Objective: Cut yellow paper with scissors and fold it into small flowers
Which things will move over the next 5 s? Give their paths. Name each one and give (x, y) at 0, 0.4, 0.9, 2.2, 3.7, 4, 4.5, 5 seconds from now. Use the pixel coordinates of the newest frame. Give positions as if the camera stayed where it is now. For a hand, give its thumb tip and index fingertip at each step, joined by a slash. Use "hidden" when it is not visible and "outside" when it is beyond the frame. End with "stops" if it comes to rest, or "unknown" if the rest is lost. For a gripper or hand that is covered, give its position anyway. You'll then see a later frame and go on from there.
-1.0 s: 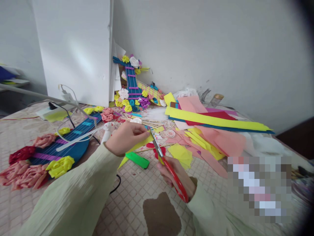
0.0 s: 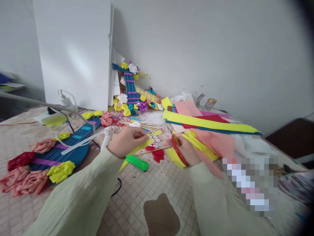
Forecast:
red-handled scissors: (176, 144) (169, 134) (172, 138) stops
small folded yellow paper piece: (142, 144) (141, 143) (150, 145) (154, 214) (153, 224) (159, 197) (159, 173) (156, 170)
left hand: (149, 138)/(148, 142) (149, 136)/(148, 139) (153, 132)/(152, 134) (157, 198)/(156, 202) (157, 212)/(157, 213) (159, 184)/(157, 187) (158, 168)/(155, 168) (156, 168)/(152, 173)
right hand: (169, 141)/(172, 144) (168, 135)/(171, 132) (151, 147)/(149, 152) (163, 161)/(162, 162) (146, 127)/(146, 124) (157, 130)/(157, 135) (159, 170)/(157, 161) (157, 172)/(158, 162)

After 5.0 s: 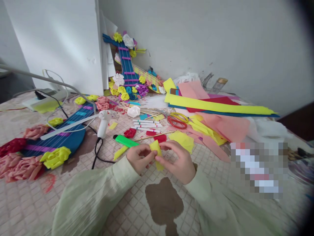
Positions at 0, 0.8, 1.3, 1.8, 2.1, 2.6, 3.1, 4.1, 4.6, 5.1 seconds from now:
small folded yellow paper piece: (158, 155) (160, 157) (161, 163) (160, 165) (160, 167) (159, 166) stops
thin wooden toothpick: hidden (166, 167) (163, 149) (160, 149) (159, 149) (159, 149) (157, 152) hidden hidden hidden
left hand: (158, 152)/(153, 158) (155, 148)/(154, 147) (153, 146)/(153, 153) (162, 157)/(162, 157) (158, 151)/(160, 154) (159, 152)/(160, 155) (159, 152)/(158, 158) (163, 160)/(161, 160) (163, 158)/(163, 155) (161, 159)/(161, 159)
right hand: (159, 157)/(160, 146) (161, 155)/(155, 149) (163, 150)/(163, 158) (162, 152)/(161, 155) (163, 151)/(164, 151) (164, 151)/(165, 151) (164, 156)/(159, 155) (161, 152)/(161, 152) stops

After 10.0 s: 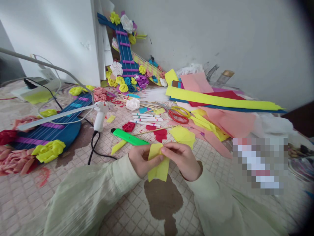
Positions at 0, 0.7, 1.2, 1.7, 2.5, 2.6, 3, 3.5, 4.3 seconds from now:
left hand: (165, 158)/(165, 153) (163, 156)/(163, 154) (162, 153)/(161, 154) (158, 148)/(154, 143) (161, 149)/(156, 144) (160, 149)/(155, 144) (159, 152)/(155, 148) (156, 154)/(158, 150) (162, 154)/(158, 147)

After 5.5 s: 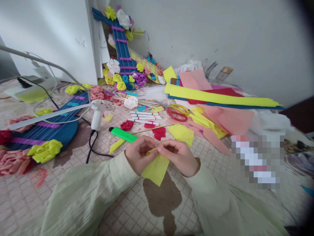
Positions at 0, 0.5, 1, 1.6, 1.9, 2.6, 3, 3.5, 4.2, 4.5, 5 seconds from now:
small folded yellow paper piece: (156, 167) (155, 167) (156, 166) (158, 164) (158, 166) (159, 163) (160, 157) (159, 152) (154, 152) (156, 157) (154, 157)
left hand: (160, 152)/(155, 146) (160, 152)/(155, 146) (160, 151)/(155, 145) (157, 149)/(156, 151) (156, 150)/(156, 152) (158, 149)/(157, 151) (160, 153)/(158, 153) (159, 151)/(155, 152) (156, 147)/(154, 148) (157, 147)/(157, 154) (157, 146)/(158, 150)
right hand: (159, 149)/(157, 150) (159, 148)/(158, 150) (159, 148)/(157, 150) (160, 148)/(157, 151) (159, 148)/(157, 152) (161, 144)/(160, 148) (162, 145)/(161, 146) (165, 142)/(165, 142) (162, 145)/(163, 145) (162, 145)/(164, 145) (164, 148)/(159, 146)

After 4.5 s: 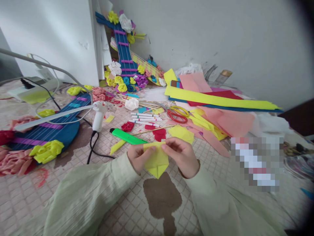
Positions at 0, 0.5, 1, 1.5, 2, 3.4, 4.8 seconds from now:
left hand: (158, 149)/(157, 156) (158, 147)/(159, 151) (160, 152)/(160, 155) (160, 152)/(158, 152) (162, 155)/(161, 155) (162, 155)/(161, 158) (159, 152)/(157, 157)
right hand: (163, 146)/(164, 146) (164, 150)/(160, 147) (162, 151)/(159, 147) (159, 149)/(158, 147) (160, 148)/(158, 148) (160, 148)/(159, 149) (159, 150)/(158, 151)

